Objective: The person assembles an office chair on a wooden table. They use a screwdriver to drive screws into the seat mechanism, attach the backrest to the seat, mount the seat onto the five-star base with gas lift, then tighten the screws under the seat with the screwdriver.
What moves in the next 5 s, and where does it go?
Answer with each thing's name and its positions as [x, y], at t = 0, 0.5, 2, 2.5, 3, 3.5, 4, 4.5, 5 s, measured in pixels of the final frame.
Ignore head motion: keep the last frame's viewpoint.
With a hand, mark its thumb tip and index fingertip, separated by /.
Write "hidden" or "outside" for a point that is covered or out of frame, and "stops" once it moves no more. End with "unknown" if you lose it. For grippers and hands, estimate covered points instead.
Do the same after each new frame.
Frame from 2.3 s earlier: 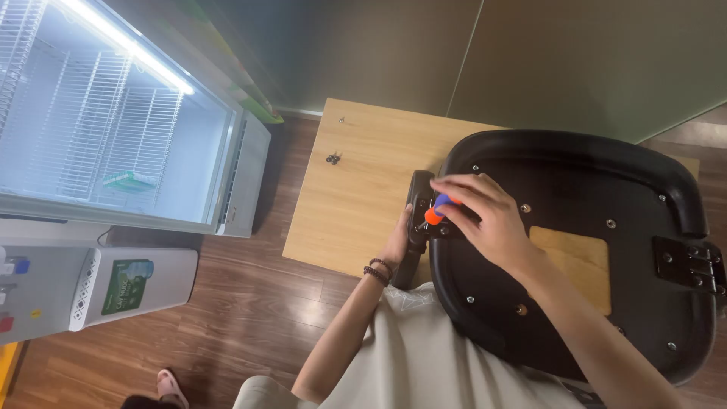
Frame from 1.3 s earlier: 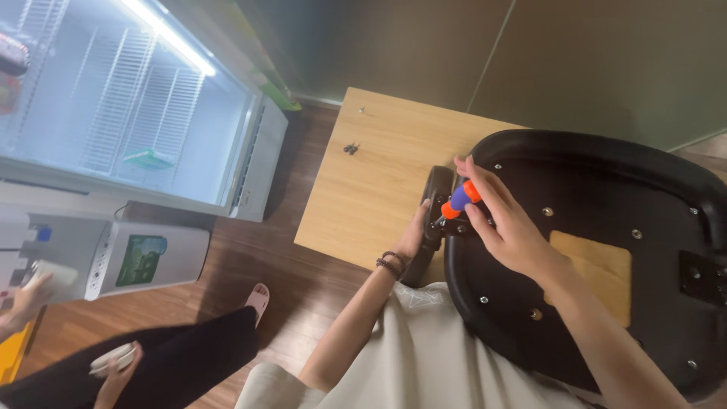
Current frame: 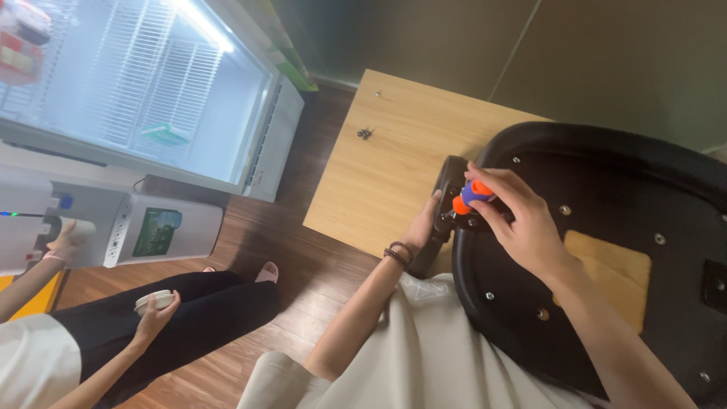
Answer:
orange and blue screwdriver: [469, 197] [472, 189] [478, 184] [481, 186] [474, 187] [470, 190] [478, 190] [463, 185] [469, 178]
right hand: [471, 205]/[469, 164] [479, 196]/[477, 164] [471, 189]/[493, 159] [477, 188]/[492, 165] [470, 192]/[486, 164] [472, 194]/[486, 176] [482, 194]/[478, 150] [457, 195]/[466, 154] [460, 183]/[482, 155]

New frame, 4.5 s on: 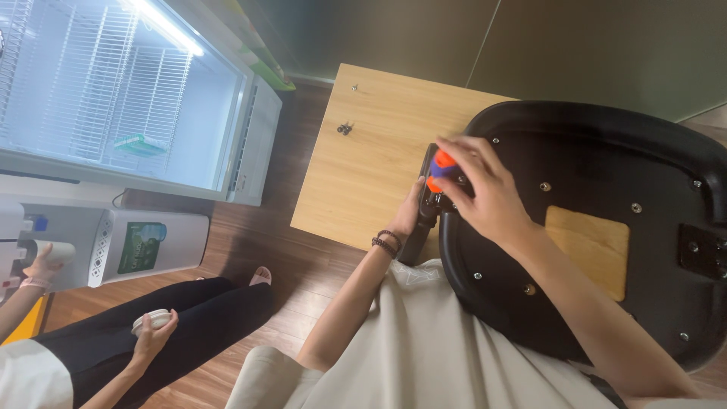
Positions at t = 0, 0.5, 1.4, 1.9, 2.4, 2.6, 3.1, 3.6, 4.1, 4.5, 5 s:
orange and blue screwdriver: [440, 172] [445, 165] [462, 179] [709, 267] [599, 357] [585, 346] [608, 301] [726, 213] outside outside outside
black chair seat with armrests: [585, 237] [586, 237] [588, 240] [589, 236] [564, 216] [554, 209] [544, 211] [557, 221] [554, 225] [555, 216] [593, 210]
left hand: [420, 177]/[443, 198] [421, 178]/[445, 192] [438, 182]/[442, 186] [465, 189]/[443, 153] [448, 158]/[437, 145] [442, 152]/[425, 142] [435, 156]/[421, 147] [436, 158]/[420, 150] [426, 150]/[416, 168] [426, 148]/[419, 162] [447, 150]/[442, 147]
right hand: [434, 182]/[439, 140] [437, 170]/[456, 140] [462, 190]/[473, 162] [662, 258]/[688, 240] [580, 357]/[592, 300] [588, 347]/[579, 306] [576, 307]/[587, 280] [684, 203]/[707, 206] [693, 201]/[711, 213] [711, 195]/outside outside

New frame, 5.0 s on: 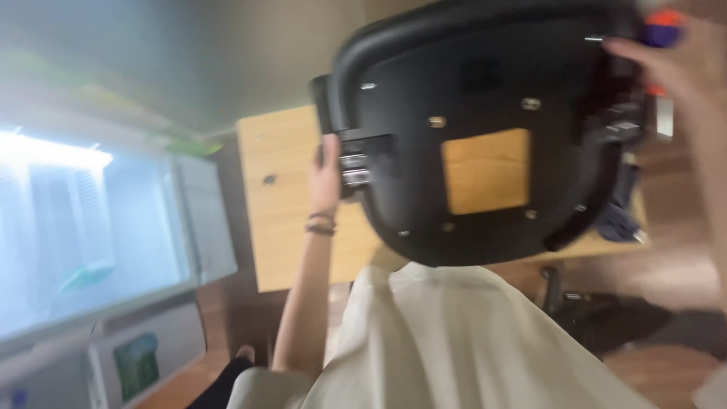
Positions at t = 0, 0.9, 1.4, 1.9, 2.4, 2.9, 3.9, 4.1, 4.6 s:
orange and blue screwdriver: [661, 51] [675, 109] [675, 121] [527, 238] [358, 243] [323, 239] [336, 233] [338, 234] [310, 246]
black chair seat with armrests: [483, 136] [501, 136] [497, 143] [486, 150] [486, 150] [486, 150] [486, 150] [486, 150] [453, 154]
left hand: [331, 141]/[333, 139] [369, 182]/[342, 144] [367, 188]/[338, 142] [330, 203]/[303, 175] [337, 219]/[360, 228] [321, 242]/[332, 235] [343, 249]/[330, 242] [350, 248]/[333, 241] [368, 226]/[317, 180]
right hand: [611, 53]/[629, 45] [628, 111]/[640, 100] [628, 122]/[662, 96] [516, 249]/[503, 212] [352, 260]/[344, 224] [336, 263]/[325, 237] [485, 175]/[504, 134] [489, 178]/[483, 98] [523, 148]/[494, 91]

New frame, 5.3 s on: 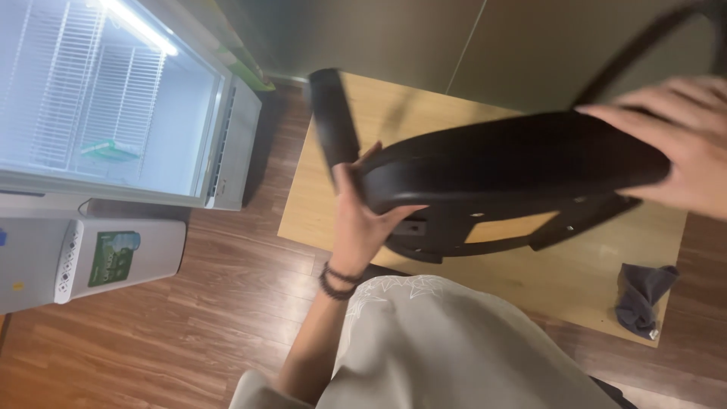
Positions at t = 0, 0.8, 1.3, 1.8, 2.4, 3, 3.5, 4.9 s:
orange and blue screwdriver: [382, 218] [382, 218] [382, 218] [382, 218] [382, 218] [382, 218] [429, 218] [444, 214]
black chair seat with armrests: [511, 180] [328, 160] [324, 157] [327, 152] [358, 155] [375, 153] [378, 148] [398, 127]
left hand: [421, 203]/[367, 160] [290, 228]/[238, 231] [294, 228]/[249, 235] [300, 230]/[254, 233] [299, 197]/[285, 167] [360, 164]/[327, 116] [373, 169]/[319, 107] [392, 168]/[333, 107]
right hand: [599, 185]/[585, 111] [355, 110]/[283, 105] [345, 113]/[278, 116] [344, 115]/[275, 114] [357, 175]/[315, 108] [398, 163]/[404, 96] [426, 199]/[438, 182] [442, 208]/[449, 197]

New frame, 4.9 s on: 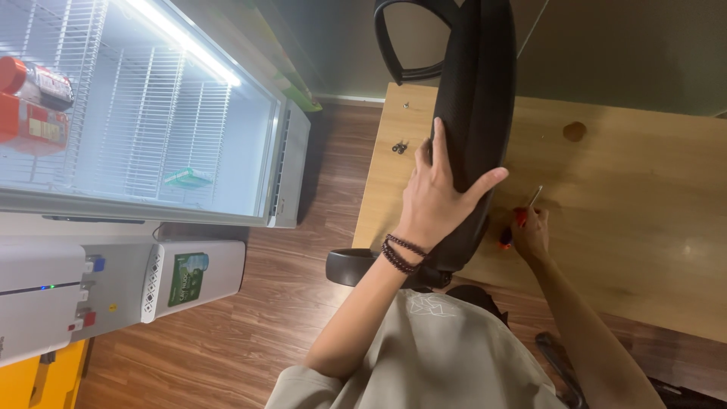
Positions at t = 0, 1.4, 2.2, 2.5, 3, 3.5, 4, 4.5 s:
orange and blue screwdriver: [517, 224] [561, 224] stops
chair base with mesh backrest: [670, 395] [670, 395] [670, 395] [670, 395] [670, 395] outside outside outside
left hand: [503, 180]/[430, 120] [611, 383]/[619, 372] outside outside outside outside outside outside
right hand: [512, 218]/[519, 206] [567, 340]/[586, 333] outside outside outside outside outside outside

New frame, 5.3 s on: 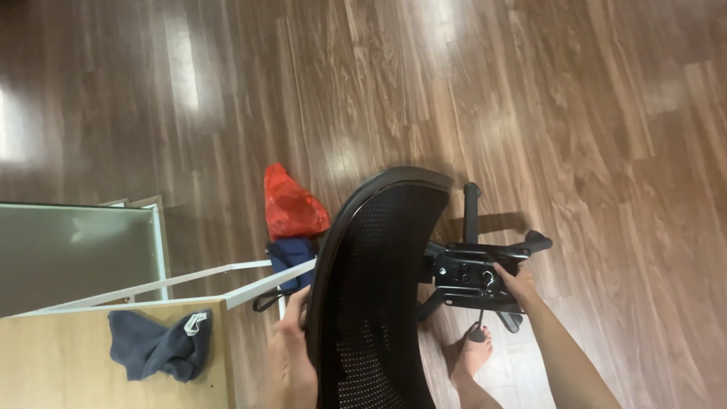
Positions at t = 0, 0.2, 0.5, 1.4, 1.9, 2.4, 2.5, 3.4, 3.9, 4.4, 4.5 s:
chair base with mesh backrest: [403, 284] [385, 283] [351, 292] [263, 327] [142, 367] outside outside outside outside outside outside
left hand: [290, 315]/[313, 283] [230, 370]/[285, 306] outside/[198, 397] outside unknown
right hand: [494, 264]/[507, 262] [492, 269]/[507, 265] [467, 273]/[476, 263] [428, 205]/[434, 202] [333, 136]/[357, 145] [106, 113]/[154, 116] [26, 129]/[96, 129] outside outside outside outside

